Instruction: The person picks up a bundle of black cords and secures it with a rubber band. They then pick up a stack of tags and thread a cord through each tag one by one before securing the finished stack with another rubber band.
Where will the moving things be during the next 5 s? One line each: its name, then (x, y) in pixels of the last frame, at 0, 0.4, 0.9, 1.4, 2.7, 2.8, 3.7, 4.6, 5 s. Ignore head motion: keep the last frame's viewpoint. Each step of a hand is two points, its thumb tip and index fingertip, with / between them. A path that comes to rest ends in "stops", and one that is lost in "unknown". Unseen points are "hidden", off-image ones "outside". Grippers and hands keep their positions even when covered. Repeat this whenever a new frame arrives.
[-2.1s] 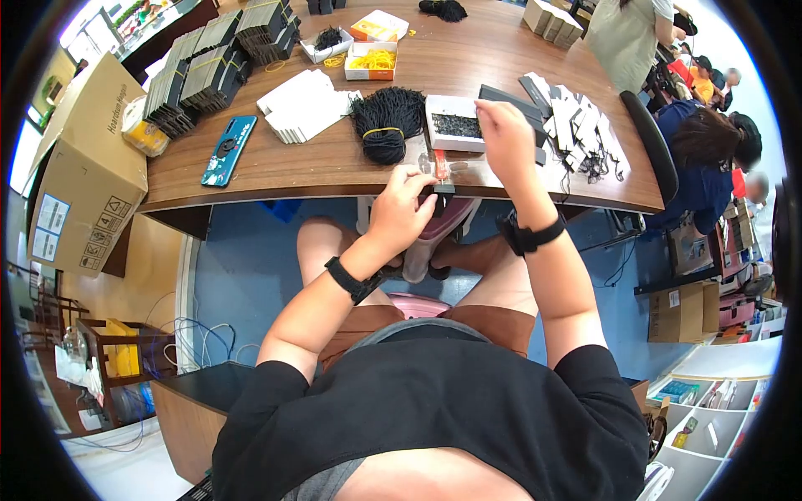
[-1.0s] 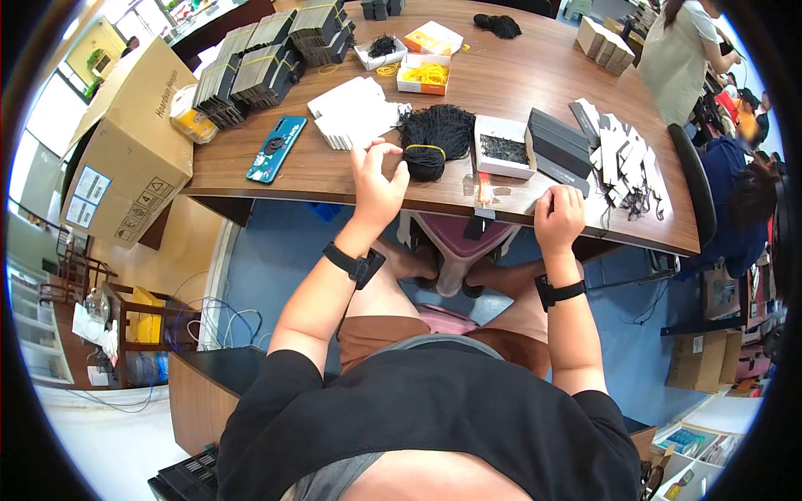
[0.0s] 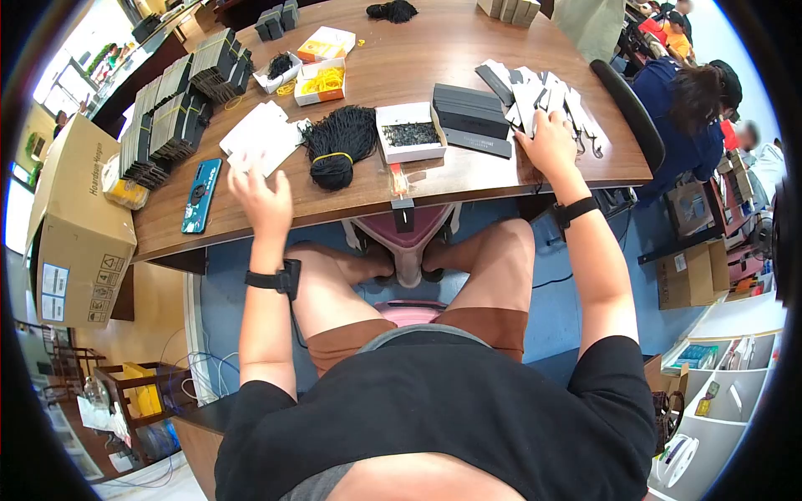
stack of corded tags: hidden hidden hidden (548, 149) (513, 171) (513, 170) (511, 180) (512, 175) (504, 166)
black and white corded tag: hidden hidden hidden hidden hidden hidden hidden (550, 94) (503, 161)
left hand: (279, 173)/(259, 149) (302, 177)/(292, 155) (382, 187)/(381, 161) (543, 201)/(555, 167) (505, 182)/(512, 165) (507, 182)/(515, 163) (505, 186)/(510, 171) (502, 178)/(506, 165) (506, 175)/(510, 165)
right hand: (522, 135)/(540, 119) (562, 128)/(564, 110) (558, 127)/(557, 116) (568, 167)/(565, 180) (496, 157)/(493, 141) (493, 154)/(493, 138) (484, 128)/(484, 102) (570, 106)/(573, 107) (525, 173)/(521, 171)

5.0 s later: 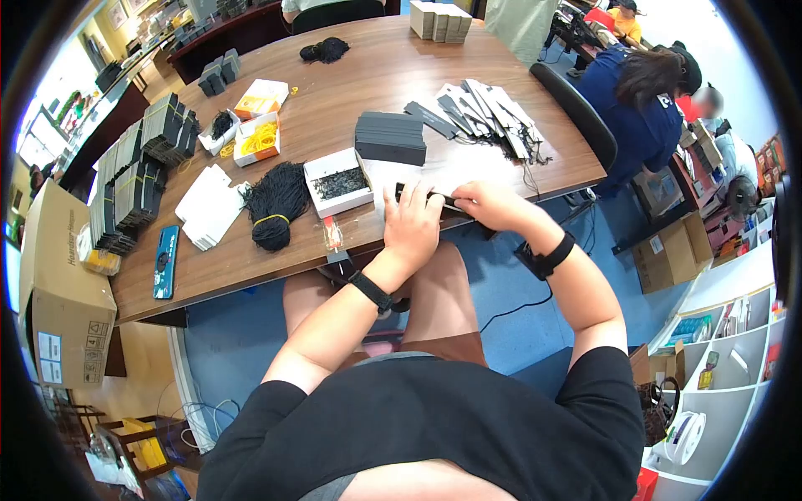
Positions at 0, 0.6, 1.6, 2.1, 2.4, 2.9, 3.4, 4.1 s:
stack of corded tags: (432, 203) (448, 211) (450, 209) stops
black and white corded tag: hidden hidden (503, 113) (455, 200) hidden hidden hidden hidden
black and white corded tag: hidden hidden hidden hidden (515, 128) (450, 197) hidden hidden
right hand: (458, 204)/(455, 201) (466, 136)/(475, 130) (516, 129)/(520, 130) (478, 208)/(478, 203) (521, 151)/(529, 155) (464, 201)/(468, 198) (484, 111)/(498, 113) (487, 185)/(486, 185)

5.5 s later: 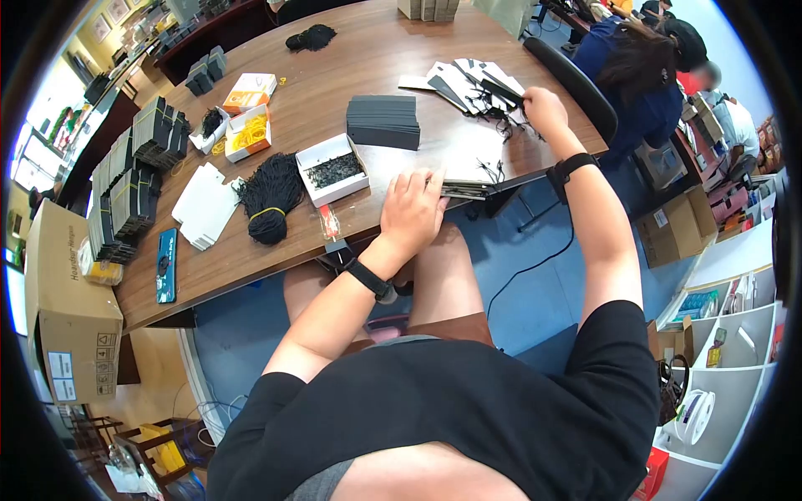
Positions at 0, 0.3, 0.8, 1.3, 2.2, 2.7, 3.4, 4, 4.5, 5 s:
black and white corded tag: (503, 91) (450, 168) hidden hidden hidden hidden hidden hidden hidden hidden
black and white corded tag: hidden hidden hidden hidden (423, 85) (447, 127) hidden hidden hidden hidden
black and white corded tag: hidden hidden hidden hidden hidden hidden hidden (439, 122) (439, 122) (456, 121)
right hand: (524, 100)/(524, 97) (469, 164)/(465, 157) (514, 172)/(514, 174) (468, 108)/(474, 98) (447, 88)/(448, 85) (478, 131)/(477, 130) (457, 110)/(464, 102) (454, 160)/(458, 159) (499, 178)/(507, 179) (487, 130)/(498, 132)

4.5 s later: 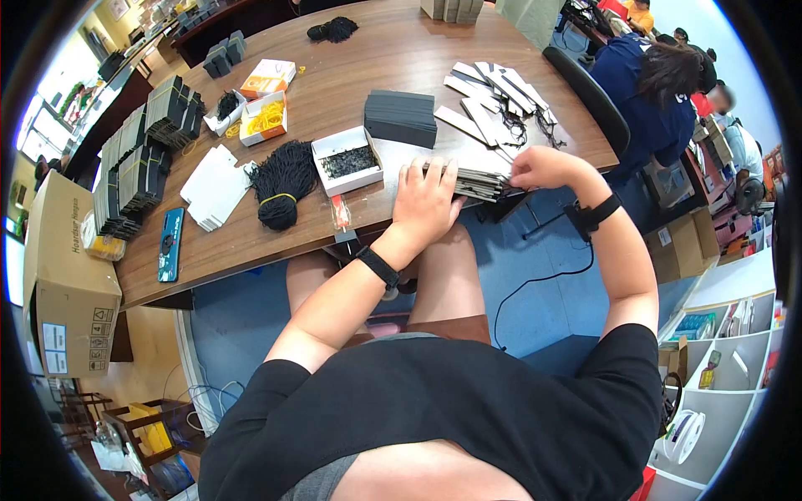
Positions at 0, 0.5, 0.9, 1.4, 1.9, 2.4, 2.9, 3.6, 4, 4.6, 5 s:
black and white corded tag: (461, 124) (475, 123) (463, 162) hidden hidden hidden hidden hidden hidden hidden hidden
black and white corded tag: hidden hidden (478, 126) (494, 112) hidden hidden hidden hidden hidden hidden hidden
black and white corded tag: hidden hidden hidden hidden (465, 87) (461, 144) hidden hidden hidden hidden hidden
black and white corded tag: hidden hidden hidden hidden hidden hidden hidden (508, 92) (484, 102) (469, 164) hidden
left hand: (458, 200)/(453, 159) (458, 201)/(451, 161) (461, 201)/(452, 161) (465, 203)/(457, 161) (468, 205)/(459, 163) (467, 204)/(459, 162) (471, 205)/(462, 161) stops
right hand: (512, 182)/(520, 184) (503, 134)/(513, 138) (487, 169)/(485, 168) (504, 130)/(513, 123) (476, 106)/(485, 105) (492, 143)/(487, 143) (525, 107)/(530, 104) (506, 102)/(519, 103) (517, 111)/(513, 106) (496, 161)/(496, 163) (520, 118)/(529, 126)

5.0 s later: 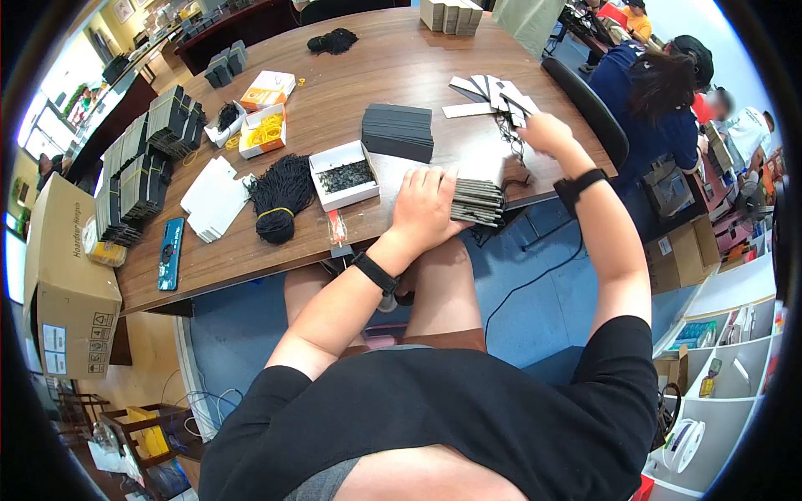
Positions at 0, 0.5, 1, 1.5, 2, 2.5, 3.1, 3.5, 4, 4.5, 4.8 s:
black and white corded tag: (469, 110) (449, 115) (473, 129) (488, 124) (462, 167) (471, 180) hidden hidden hidden hidden hidden
right hand: (517, 131)/(527, 139) (463, 123)/(468, 122) (488, 145)/(503, 141) (506, 134)/(502, 141) (481, 177)/(485, 176) (485, 186)/(484, 181) (517, 164)/(508, 164) (421, 155)/(432, 137) (512, 120)/(519, 120) (494, 181)/(494, 183) (513, 123)/(516, 118)

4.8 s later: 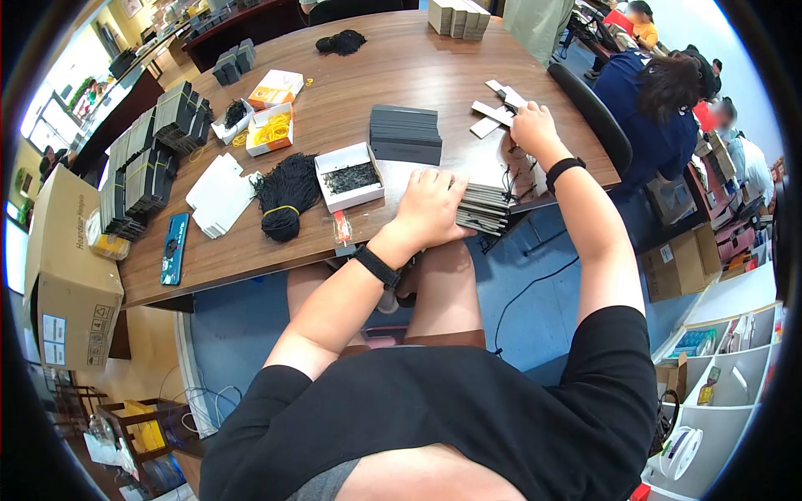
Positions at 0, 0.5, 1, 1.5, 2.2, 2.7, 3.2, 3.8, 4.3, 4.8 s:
black and white corded tag: (485, 127) (485, 127) (471, 160) (481, 160) (484, 182) hidden hidden hidden hidden hidden
black and white corded tag: hidden hidden hidden hidden hidden (518, 117) (468, 175) hidden hidden hidden
black and white corded tag: hidden hidden hidden hidden hidden hidden hidden hidden (518, 116) (469, 140)
right hand: (518, 128)/(521, 123) (488, 152)/(490, 154) (488, 145)/(489, 142) (503, 158)/(505, 150) (510, 189)/(506, 191) (542, 122)/(546, 122) (479, 186)/(483, 180) (530, 115)/(534, 110) (495, 155)/(506, 166) (500, 148)/(503, 149)

